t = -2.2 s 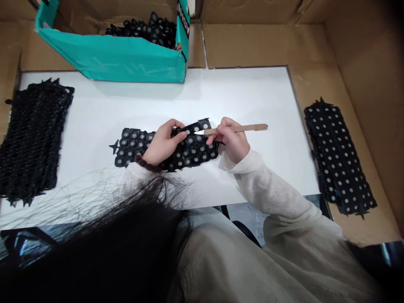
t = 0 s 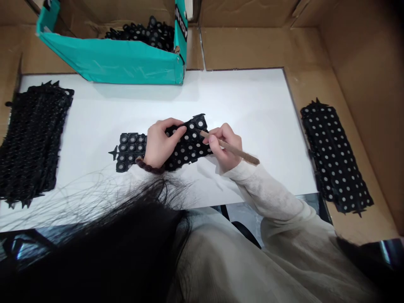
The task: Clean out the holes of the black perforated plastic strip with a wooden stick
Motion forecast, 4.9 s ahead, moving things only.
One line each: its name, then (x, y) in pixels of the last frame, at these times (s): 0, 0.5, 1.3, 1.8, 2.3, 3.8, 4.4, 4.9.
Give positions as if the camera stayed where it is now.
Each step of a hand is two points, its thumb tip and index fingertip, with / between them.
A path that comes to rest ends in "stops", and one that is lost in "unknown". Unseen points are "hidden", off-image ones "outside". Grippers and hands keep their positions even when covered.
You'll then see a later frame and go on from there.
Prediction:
wooden stick with a metal tip: (227, 146) (226, 148) (218, 146) (228, 144) (226, 150) (230, 141) (227, 148) (214, 149)
left hand: (184, 127)/(186, 126) (191, 132)/(186, 131) (191, 133)/(190, 132) (187, 131)/(188, 125) (190, 129)/(186, 127) (190, 139)/(188, 132) stops
right hand: (209, 136)/(215, 144) (208, 139)/(217, 145) (203, 138)/(211, 144) (212, 133)/(215, 141) (211, 140)/(214, 145) (214, 134)/(221, 144) (209, 141)/(215, 148) (201, 141)/(207, 148)

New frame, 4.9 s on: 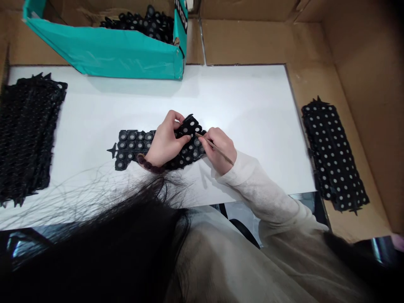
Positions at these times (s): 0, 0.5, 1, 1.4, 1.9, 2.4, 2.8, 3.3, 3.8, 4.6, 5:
black perforated plastic strip: (170, 151) (171, 152) (171, 151) (171, 151) (174, 150) (174, 150) (177, 148) (178, 149) (179, 149) (176, 135) (175, 135)
wooden stick with a metal tip: (214, 147) (233, 136) (228, 145) (229, 140) (230, 137) (240, 114) (234, 149) (228, 145) (221, 150) (231, 144) (229, 141)
left hand: (188, 138)/(185, 123) (189, 134)/(187, 128) (193, 130)/(188, 128) (191, 131)/(186, 128) (189, 132)/(187, 126) (187, 128)/(182, 117) (186, 125)/(183, 113) (187, 125)/(185, 113) (188, 124)/(186, 114) (187, 155)/(185, 148) (187, 155)/(184, 150)
right hand: (200, 139)/(207, 146) (219, 127)/(222, 138) (211, 134)/(211, 142) (212, 132)/(212, 140) (213, 128)/(215, 138) (239, 119)/(234, 112) (194, 147)/(193, 135) (193, 150)/(188, 132) (189, 160)/(188, 128) (197, 145)/(199, 126) (197, 145)/(198, 129)

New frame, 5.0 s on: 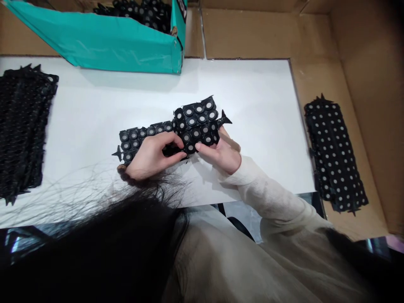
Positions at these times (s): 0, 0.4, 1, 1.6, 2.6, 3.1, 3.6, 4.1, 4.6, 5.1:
black perforated plastic strip: (173, 133) (174, 133) (175, 132) (178, 136) (175, 147) (174, 147) stops
wooden stick with a metal tip: (229, 140) (227, 147) (230, 145) (236, 150) (243, 155) (231, 153) (222, 153) (225, 138) (217, 142) (211, 150)
left hand: (185, 154)/(182, 148) (188, 152)/(184, 149) (188, 151)/(187, 150) (196, 143)/(189, 110) (188, 130)/(183, 131) (187, 131)/(183, 132) (185, 130)/(185, 130) (183, 129)/(178, 130) (185, 134)/(180, 134) (181, 127)/(174, 127)
right hand: (195, 144)/(196, 126) (193, 145)/(195, 125) (192, 146)/(194, 136) (201, 137)/(200, 137) (223, 139)/(229, 137) (205, 142)/(220, 146) (200, 141)/(213, 146) (221, 139)/(217, 137) (208, 141)/(204, 145) (204, 152)/(203, 147)

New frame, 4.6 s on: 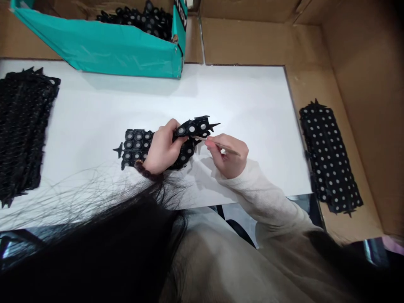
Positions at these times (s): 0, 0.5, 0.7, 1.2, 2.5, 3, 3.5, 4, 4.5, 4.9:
black perforated plastic strip: (172, 148) (171, 148) (172, 148) (172, 148) (167, 156) (168, 155) (166, 158) stops
wooden stick with a metal tip: (217, 145) (210, 152) (209, 151) (206, 149) (231, 156) (227, 155) (225, 156) (222, 145) (210, 158) (221, 147)
left hand: (185, 136)/(179, 136) (180, 130)/(174, 129) (179, 130)/(176, 129) (181, 134)/(178, 134) (186, 143)/(180, 142) (186, 136)/(180, 143) (186, 143)/(179, 141) (187, 143)/(183, 140) stops
right hand: (207, 143)/(203, 147) (203, 154)/(202, 149) (202, 152)/(202, 151) (197, 147)/(200, 147) (226, 153)/(222, 157) (222, 151)/(221, 160) (220, 154)/(216, 157) (220, 142)/(215, 148) (199, 157)/(199, 156) (219, 145)/(217, 151)

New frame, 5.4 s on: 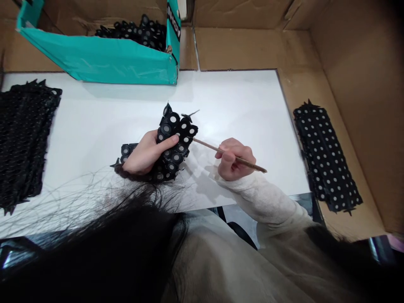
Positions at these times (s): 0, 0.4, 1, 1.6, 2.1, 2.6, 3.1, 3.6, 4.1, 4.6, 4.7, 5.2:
wooden stick with a metal tip: (227, 154) (223, 155) (219, 147) (250, 127) (224, 143) (222, 149) (223, 150) (222, 148) (224, 144) stops
left hand: (180, 137)/(179, 138) (184, 140)/(179, 133) (185, 142)/(180, 136) (181, 140)/(178, 138) (175, 137)/(173, 135) (182, 134)/(179, 134) stops
right hand: (226, 155)/(220, 152) (218, 153)/(214, 153) (214, 143)/(213, 152) (259, 120)/(246, 132) (222, 140)/(218, 145) (217, 148)/(213, 147) (219, 150)/(215, 148) (219, 147)/(214, 145) (225, 142)/(218, 146) stops

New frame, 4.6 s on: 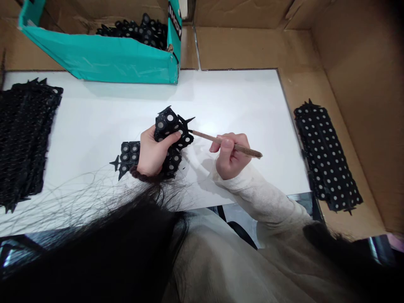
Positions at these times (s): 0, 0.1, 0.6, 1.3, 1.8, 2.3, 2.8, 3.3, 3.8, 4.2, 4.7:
wooden stick with a metal tip: (224, 143) (224, 143) (224, 143) (212, 140) (226, 144) (219, 145) (218, 145) (216, 145) (212, 137) (226, 141) (220, 149)
left hand: (180, 134)/(176, 131) (180, 134)/(176, 132) (183, 134)/(177, 132) (182, 137)/(178, 132) (177, 133)/(171, 132) (180, 136)/(176, 135) (184, 137)/(177, 140) (179, 136)/(176, 134) (180, 135)/(176, 134) (175, 134)/(170, 141) (180, 144)/(174, 139)
right hand: (224, 141)/(218, 143) (225, 141)/(218, 143) (224, 140)/(217, 144) (209, 137)/(207, 144) (223, 142)/(220, 143) (217, 145)/(213, 144) (215, 144)/(213, 146) (213, 142)/(210, 147) (211, 137)/(209, 144) (225, 137)/(221, 143) (217, 146)/(215, 153)

